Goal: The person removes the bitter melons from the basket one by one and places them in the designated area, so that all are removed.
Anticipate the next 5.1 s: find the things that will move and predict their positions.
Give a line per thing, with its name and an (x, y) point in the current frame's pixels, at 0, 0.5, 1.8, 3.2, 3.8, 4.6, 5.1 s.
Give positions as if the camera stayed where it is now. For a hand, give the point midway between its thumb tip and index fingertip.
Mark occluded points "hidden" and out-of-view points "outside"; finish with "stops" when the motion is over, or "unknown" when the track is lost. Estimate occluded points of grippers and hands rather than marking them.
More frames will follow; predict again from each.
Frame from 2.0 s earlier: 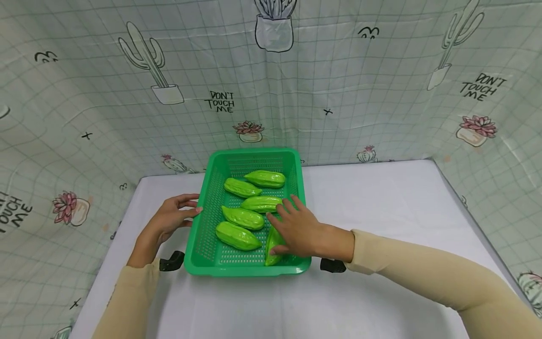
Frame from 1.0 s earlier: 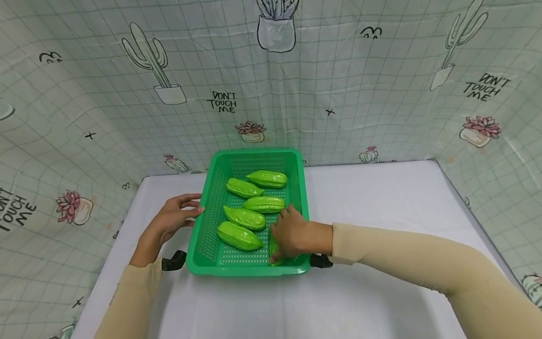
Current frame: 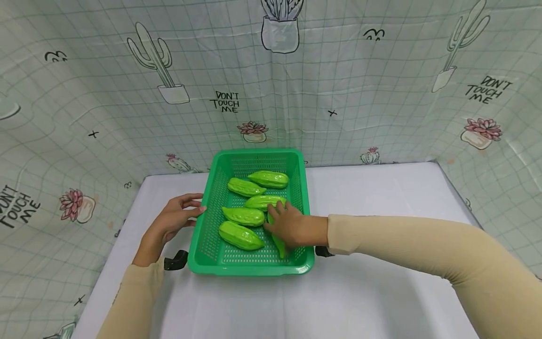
green bitter melon: (279, 240) (279, 238) (290, 217) (352, 197) (360, 193) stops
right hand: (276, 239) (278, 242) (287, 226) (338, 206) (346, 200) stops

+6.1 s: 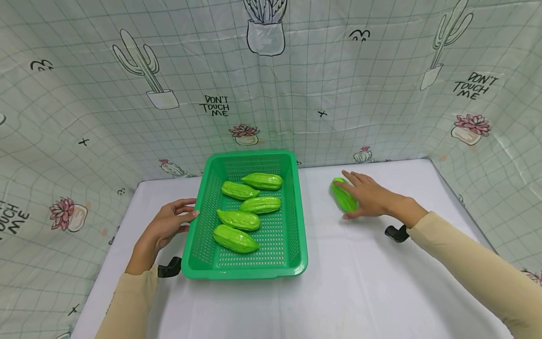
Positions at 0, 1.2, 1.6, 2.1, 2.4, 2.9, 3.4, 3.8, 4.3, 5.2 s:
right hand: (339, 199) (304, 185) (285, 195) (264, 207) (255, 213) (245, 223) (239, 234) (236, 241) unknown

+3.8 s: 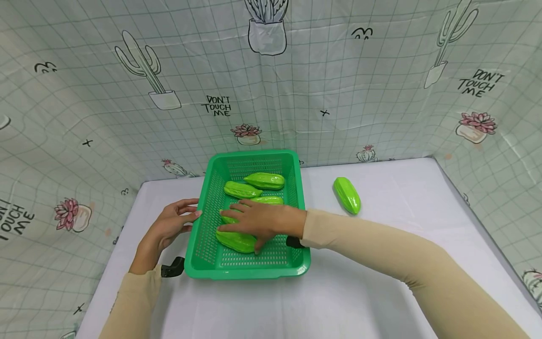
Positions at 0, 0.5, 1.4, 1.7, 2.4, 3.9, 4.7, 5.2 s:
green bitter melon: (237, 241) (237, 241) (238, 244) (238, 243) (244, 232) (319, 196) (358, 189) (365, 188)

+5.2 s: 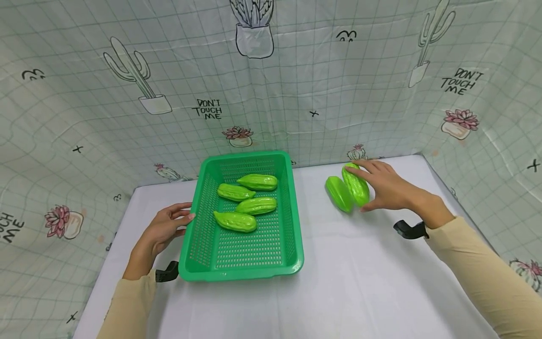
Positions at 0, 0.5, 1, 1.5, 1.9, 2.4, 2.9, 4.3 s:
right hand: (354, 190) (358, 190) (358, 194) (356, 194) (355, 195) (355, 195) (354, 194) (330, 195)

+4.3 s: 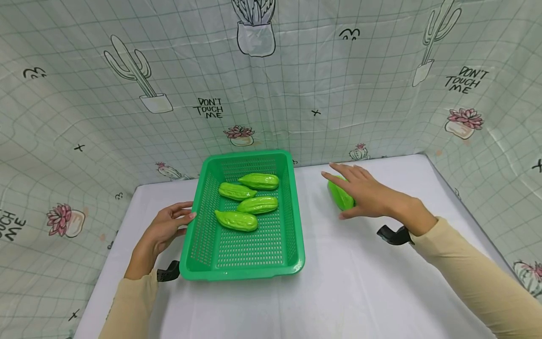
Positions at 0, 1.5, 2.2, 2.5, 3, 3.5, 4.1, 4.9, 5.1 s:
right hand: (332, 195) (312, 205) (292, 208) (281, 209) (266, 209) (252, 211) (242, 217) (236, 224) (235, 225)

